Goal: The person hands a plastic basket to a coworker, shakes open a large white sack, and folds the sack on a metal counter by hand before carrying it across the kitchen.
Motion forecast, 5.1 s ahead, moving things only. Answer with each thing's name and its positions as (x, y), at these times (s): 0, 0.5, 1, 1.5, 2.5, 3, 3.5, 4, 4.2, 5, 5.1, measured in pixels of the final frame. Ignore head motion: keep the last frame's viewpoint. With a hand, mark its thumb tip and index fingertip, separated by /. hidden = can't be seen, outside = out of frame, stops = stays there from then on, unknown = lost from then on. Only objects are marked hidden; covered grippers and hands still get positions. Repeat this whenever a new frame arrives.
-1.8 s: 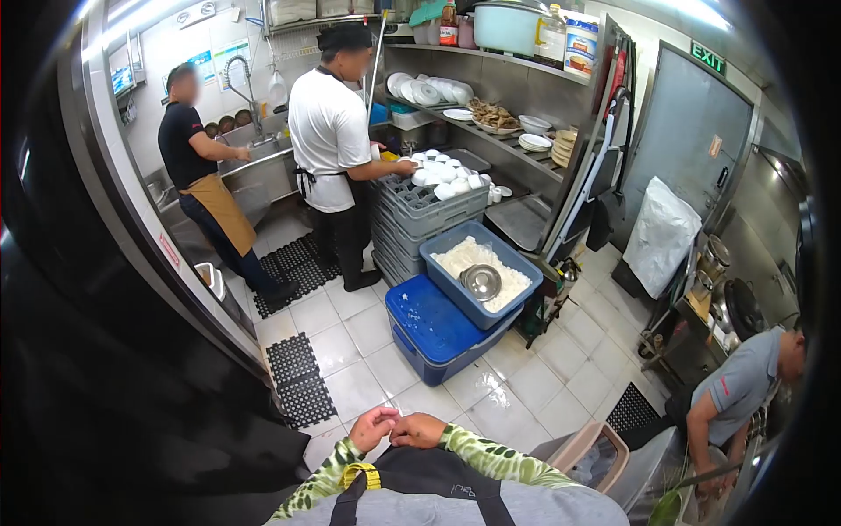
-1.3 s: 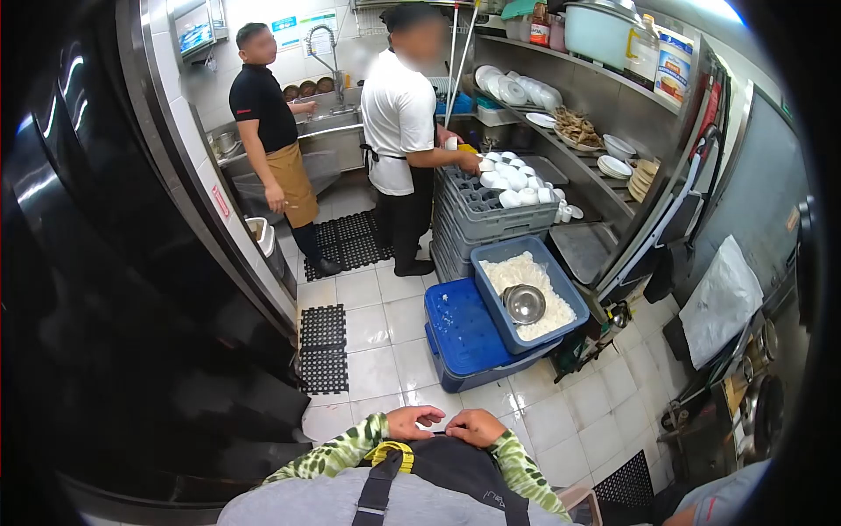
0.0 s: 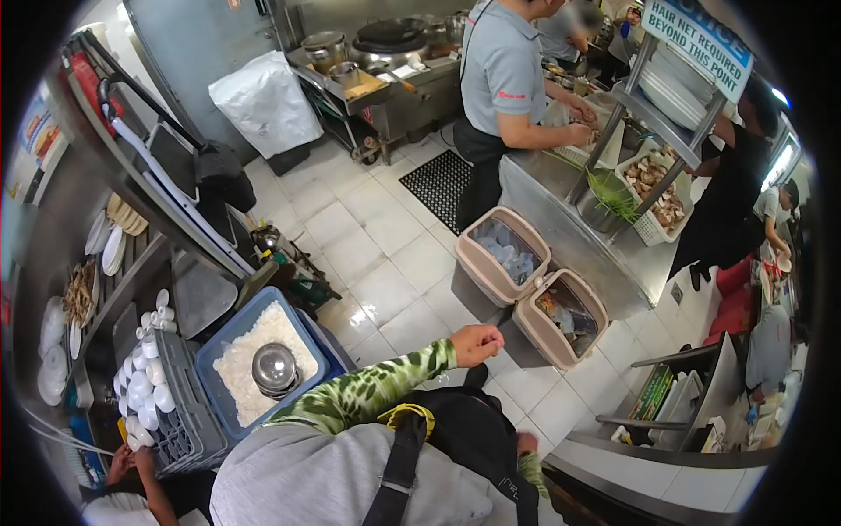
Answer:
large white sack: (265, 105) (265, 105) (265, 105) (265, 105) (265, 105) (269, 100) (276, 106) (247, 80) (249, 83) (246, 125) (251, 108)
left hand: (494, 344)/(496, 344) (381, 367)/(375, 368) (380, 333)/(377, 340) (319, 243)/(320, 248) (249, 109)/(248, 110) (248, 106)/(247, 109) (246, 117)/(246, 122) (239, 103)/(237, 107) (233, 96)/(226, 101) (252, 81)/(246, 81) (255, 89)/(248, 88)
right hand: (511, 441)/(514, 443) (540, 391)/(540, 397) (485, 264)/(490, 270) (430, 207)/(436, 211) (272, 98)/(275, 99) (281, 53)/(288, 50) (288, 53)/(298, 48) (240, 54)/(234, 57) (242, 67)/(237, 70) (242, 67)/(242, 69) (250, 49)/(248, 50)

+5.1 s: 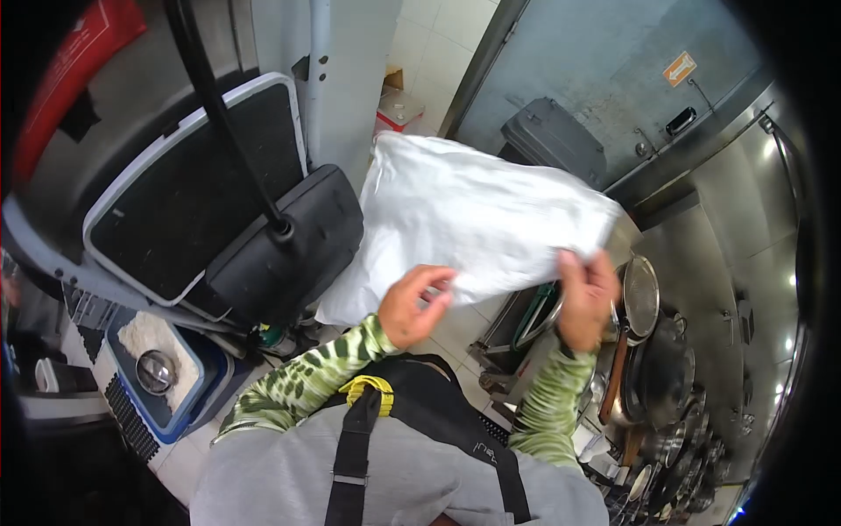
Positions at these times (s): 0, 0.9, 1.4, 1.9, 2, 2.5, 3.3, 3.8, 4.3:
large white sack: (460, 224) (538, 416) (490, 340) (355, 316) (323, 345) (172, 407) (145, 450) (89, 417) (58, 367)
left hand: (442, 296)/(446, 271) (413, 370)/(411, 364) (248, 392)/(265, 383) (150, 479)/(155, 469) (123, 490)/(125, 481) unknown
right hand: (563, 250)/(560, 240) outside unknown

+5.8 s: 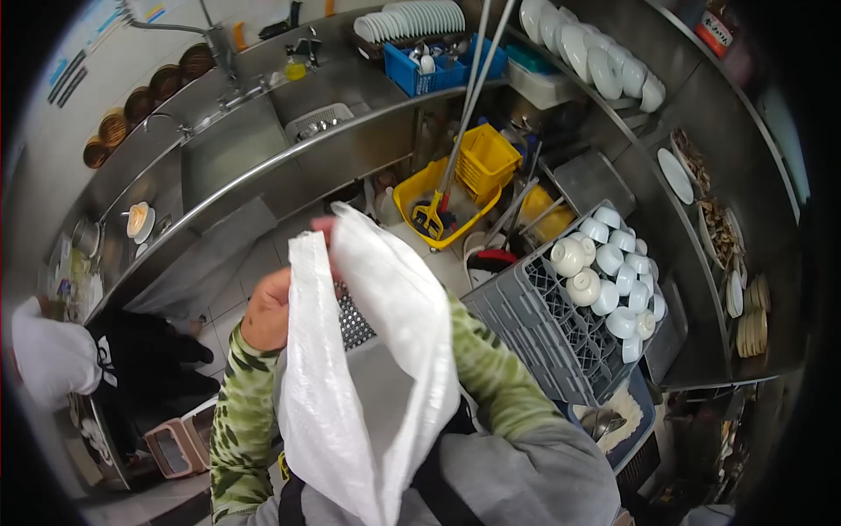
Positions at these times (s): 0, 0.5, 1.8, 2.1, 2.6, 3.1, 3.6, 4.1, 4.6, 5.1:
large white sack: (374, 362) (331, 196) (266, 122) (235, 132) (213, 110) (209, 92) (217, 106) (246, 146) (179, 172) (174, 182)
left hand: (306, 293)/(325, 287) (316, 148)/(327, 139) (280, 80)/(289, 78) (258, 80)/(265, 79) (269, 60)/(282, 66) (244, 26)/(245, 43) (232, 33)/(240, 35) (250, 56)/(267, 34) (202, 139)/(212, 122) (208, 144)/(211, 126)
right hand: (349, 226)/(330, 226) (331, 129)/(332, 111) (288, 199)/(306, 189) (264, 167)/(275, 159) (149, 176)/(162, 167) (195, 114)/(210, 109) (267, 128)/(308, 98) (295, 163)/(352, 134) (220, 159)/(242, 149) (207, 173)/(217, 169)

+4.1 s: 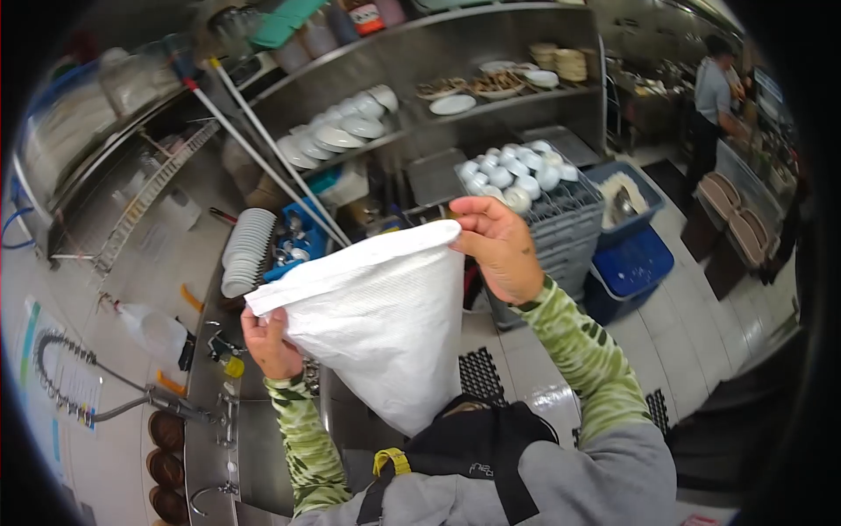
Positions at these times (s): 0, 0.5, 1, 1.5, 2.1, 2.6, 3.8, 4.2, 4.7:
large white sack: (381, 322) (378, 375) (384, 383) (382, 386) (456, 317) (569, 347) (524, 368) (518, 459) (673, 438)
left hand: (277, 310)/(260, 293) (385, 313)/(380, 295) (387, 316)/(371, 311) (424, 328)/(401, 306) (373, 309)/(371, 277) (486, 268)/(483, 245) (486, 305)/(503, 282) (531, 375)/(562, 351) (559, 391)/(582, 355)
right hand: (453, 239)/(451, 207) (403, 314)/(405, 297) (408, 330)/(411, 318) (435, 325)/(434, 313) (574, 242)/(565, 229) (659, 254)/(650, 230) (516, 418)/(549, 404) (527, 412)/(583, 374) unknown

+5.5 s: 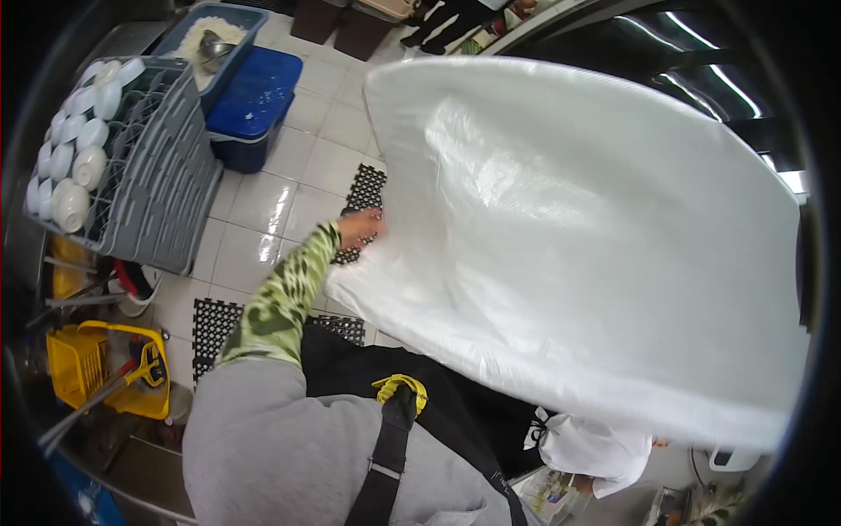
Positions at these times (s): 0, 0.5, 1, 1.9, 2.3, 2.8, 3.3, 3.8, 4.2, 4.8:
large white sack: (578, 250) (595, 362) (625, 320) (649, 283) (630, 267) (638, 278) (646, 289) (654, 301) (656, 278) (604, 285)
left hand: (383, 227)/(380, 217) (341, 268)/(334, 259) (516, 294)/(538, 253) (700, 239)/(681, 240) (524, 255)/(534, 196) unknown

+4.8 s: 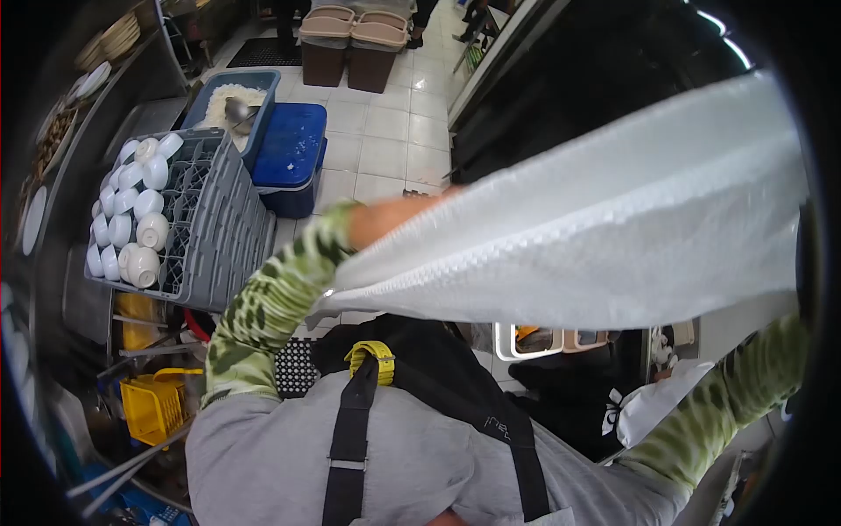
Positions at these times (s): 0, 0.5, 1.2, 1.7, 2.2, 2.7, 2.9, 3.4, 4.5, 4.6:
large white sack: (598, 230) (617, 233) (474, 158) (400, 228) (407, 127) (392, 51) (391, 37) (392, 3) outside outside
left hand: (424, 256)/(462, 232) (427, 274)/(452, 259) (373, 193)/(392, 197) (350, 155)/(359, 154) (366, 35)/(367, 35) outside/(333, 0) outside outside unknown

